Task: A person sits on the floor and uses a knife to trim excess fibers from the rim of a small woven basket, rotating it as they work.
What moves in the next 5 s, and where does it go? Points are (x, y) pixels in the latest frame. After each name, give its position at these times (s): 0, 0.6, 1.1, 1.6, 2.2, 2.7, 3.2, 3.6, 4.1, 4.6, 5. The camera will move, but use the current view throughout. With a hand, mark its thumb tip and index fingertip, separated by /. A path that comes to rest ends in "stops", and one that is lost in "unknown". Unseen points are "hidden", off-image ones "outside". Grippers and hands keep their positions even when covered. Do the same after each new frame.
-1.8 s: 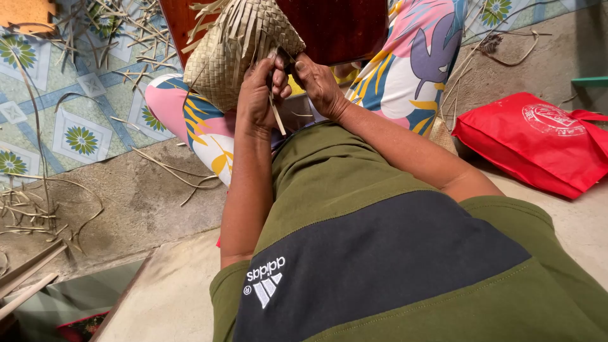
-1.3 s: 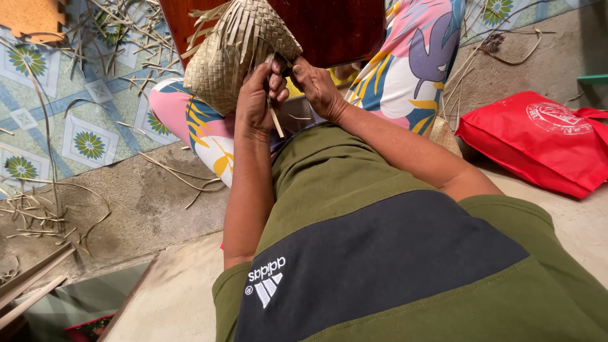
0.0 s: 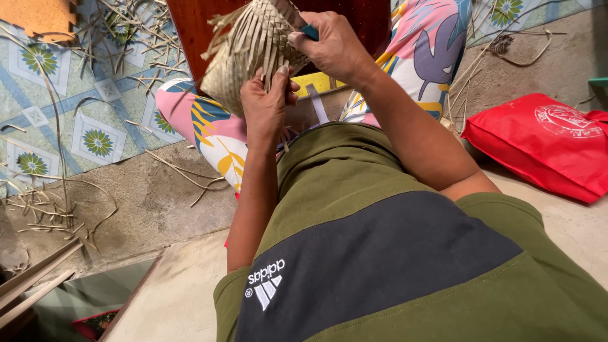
small woven basket: (251, 51) (263, 51) (265, 50) (262, 53) (259, 59) (261, 60) (260, 57) (259, 52) (255, 52) (254, 53) (251, 54)
knife with teal handle: (300, 23) (311, 35) (306, 59) (299, 63) (303, 27) (315, 29) (304, 39) (302, 34) (298, 60) (297, 60) (293, 62)
left hand: (284, 71)/(289, 72) (286, 52)/(286, 58) (288, 53)/(289, 59) (282, 59)/(282, 51) (297, 71)/(298, 78) (75, 66)/(87, 54) (270, 87)/(274, 93) (282, 63)/(289, 69) (279, 54)/(285, 61) (279, 55)/(286, 60) (278, 59)/(283, 62)
right hand: (292, 40)/(294, 47) (320, 43)/(318, 57) (316, 62)/(316, 82) (315, 68)/(315, 83) (298, 49)/(298, 47) (309, 53)/(306, 52) (298, 60)/(302, 63) (296, 57)/(299, 42) (310, 63)/(308, 82) (308, 62)/(303, 83) (305, 67)/(304, 84)

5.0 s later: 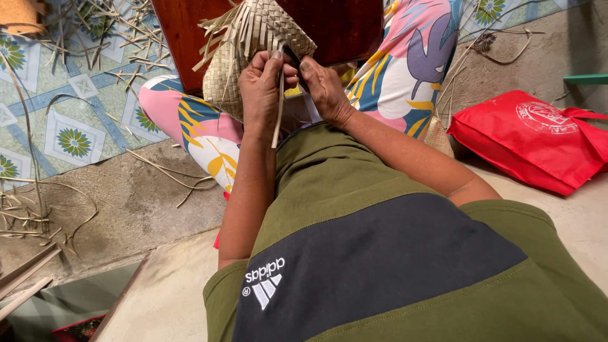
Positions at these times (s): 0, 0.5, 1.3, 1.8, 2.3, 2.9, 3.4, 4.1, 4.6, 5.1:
small woven basket: (250, 51) (247, 51) (249, 49) (242, 51) (239, 49) (237, 50) (232, 51) (257, 55) (306, 60) (310, 60)
knife with teal handle: (294, 60) (290, 63) (289, 66) (293, 65) (289, 66) (288, 67) (284, 69) (303, 43) (322, 21) (331, 72)
left hand: (278, 56)/(283, 59) (273, 62)/(277, 61) (267, 63)/(272, 62) (278, 67)/(282, 69) (274, 66)/(279, 67) (277, 69)/(278, 74) (272, 73)/(277, 74) (293, 87)/(294, 81) (312, 60)/(315, 63) (312, 64)/(312, 69)
right hand: (306, 65)/(304, 82) (303, 71)/(303, 88) (305, 77)/(303, 89) (306, 70)/(305, 86) (301, 72)/(301, 84) (298, 68)/(296, 82) (295, 72)/(285, 78) (307, 69)/(294, 60) (336, 48)/(335, 50) (342, 73)/(345, 87)

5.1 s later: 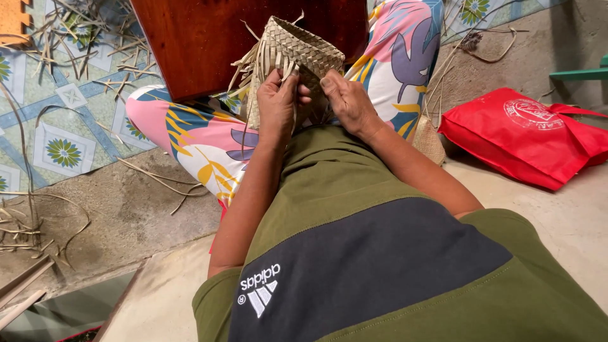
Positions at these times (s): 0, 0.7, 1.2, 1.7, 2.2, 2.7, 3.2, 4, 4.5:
small woven basket: (293, 68) (292, 72) (291, 70) (282, 74) (263, 78) (256, 60) (254, 71) (250, 70) (248, 73)
knife with teal handle: (313, 80) (311, 81) (308, 82) (323, 56) (306, 42) (316, 42) (300, 54) (284, 78) (282, 83)
left hand: (295, 72)/(295, 77) (293, 80)/(295, 82) (292, 78)/(293, 81) (282, 112)/(281, 116) (19, 35)/outside (256, 85)/(268, 92) (264, 89)/(276, 93) (270, 77)/(280, 85) (265, 80)/(272, 87)
right hand: (324, 80)/(328, 94) (325, 83)/(330, 100) (322, 83)/(328, 98) (317, 76)/(323, 79) (301, 72)/(300, 66) (304, 69)/(300, 62) (300, 69)/(300, 45) (296, 77)/(300, 99) (289, 81)/(298, 97)

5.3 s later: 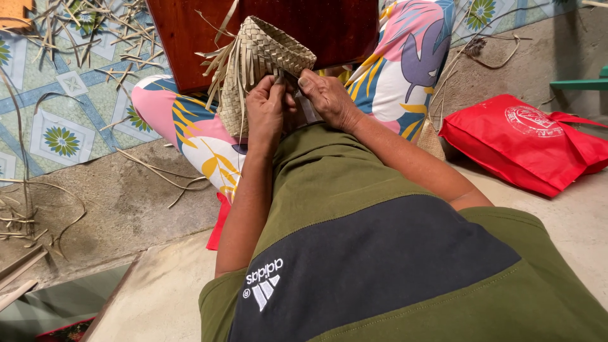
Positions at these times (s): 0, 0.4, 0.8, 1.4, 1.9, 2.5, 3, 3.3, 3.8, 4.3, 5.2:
small woven basket: (261, 68) (259, 69) (260, 69) (260, 70) (253, 79) (262, 76) (261, 72) (258, 70) (253, 70) (252, 69) (255, 64)
knife with teal handle: (293, 81) (293, 84) (294, 83) (288, 62) (283, 41) (301, 47) (302, 51) (302, 54) (300, 54) (301, 54) (288, 76)
left hand: (281, 80)/(289, 89) (274, 81)/(281, 90) (281, 83)/(289, 93) (295, 100)/(301, 110) (45, 40)/outside (233, 84)/(249, 95) (253, 91)/(257, 104) (265, 86)/(273, 90) (271, 94)/(276, 100) (271, 99)/(280, 103) (272, 75)/(281, 86)
right hand: (302, 78)/(308, 94) (303, 82)/(307, 95) (303, 78)/(309, 94) (302, 79)/(308, 91) (284, 60)/(279, 34) (293, 70)/(288, 59) (294, 73)/(289, 61) (294, 76)/(290, 61) (291, 76)/(287, 61) (293, 75)/(290, 63) (297, 73)/(301, 94)

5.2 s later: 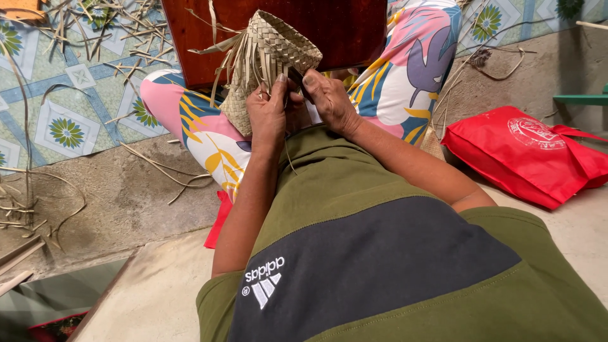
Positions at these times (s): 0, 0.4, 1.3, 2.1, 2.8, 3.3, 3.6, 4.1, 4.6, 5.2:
small woven basket: (265, 65) (264, 66) (264, 66) (262, 70) (262, 70) (264, 69) (265, 69) (263, 64) (258, 75) (272, 75)
knife with teal handle: (297, 78) (295, 80) (295, 81) (292, 83) (292, 85) (293, 83) (294, 85) (280, 59) (263, 26) (320, 32)
left hand: (281, 76)/(290, 87) (279, 78)/(288, 89) (279, 83)/(287, 95) (275, 84)/(284, 97) (268, 88)/(275, 100) (273, 86)/(281, 99) (268, 87)/(273, 101) (279, 104)/(282, 118) (289, 139)/(287, 151) (157, 46)/(165, 60)
right hand: (307, 75)/(309, 96) (302, 78)/(307, 96) (303, 79)/(309, 96) (303, 81)/(308, 97) (303, 84)/(306, 95) (304, 81)/(307, 96) (304, 83)/(308, 97) (317, 75)/(319, 86) (277, 53)/(276, 54) (309, 59)/(303, 51)

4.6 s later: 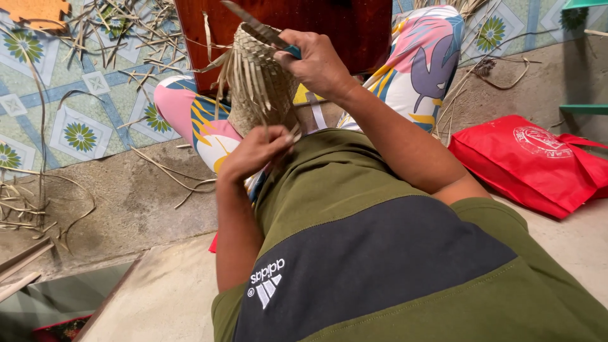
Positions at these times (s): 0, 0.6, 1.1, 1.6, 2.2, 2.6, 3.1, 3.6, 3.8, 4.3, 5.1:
small woven basket: (262, 80) (275, 79) (278, 69) stops
knife with teal handle: (268, 33) (322, 39) (319, 48) (318, 47) (318, 46) (318, 47) (319, 47) (310, 78) stops
left hand: (291, 141)/(289, 154) (167, 51)/(174, 65) (286, 94)/(282, 95) (286, 90)/(280, 95) (286, 98)/(291, 93) (283, 98)/(284, 101) (289, 86)/(300, 89) (292, 74)/(301, 85) (292, 74)/(302, 85) (291, 74)/(297, 85) (290, 80)/(298, 90)
right hand: (281, 58)/(280, 60) (311, 64)/(306, 57) (310, 70)/(306, 61) (310, 69)/(306, 60) (311, 68)/(306, 59) (311, 68)/(306, 59) (310, 66)/(307, 58) (321, 77)/(321, 95) (320, 75)/(320, 95) (315, 78)/(317, 93) (321, 78)/(324, 97)

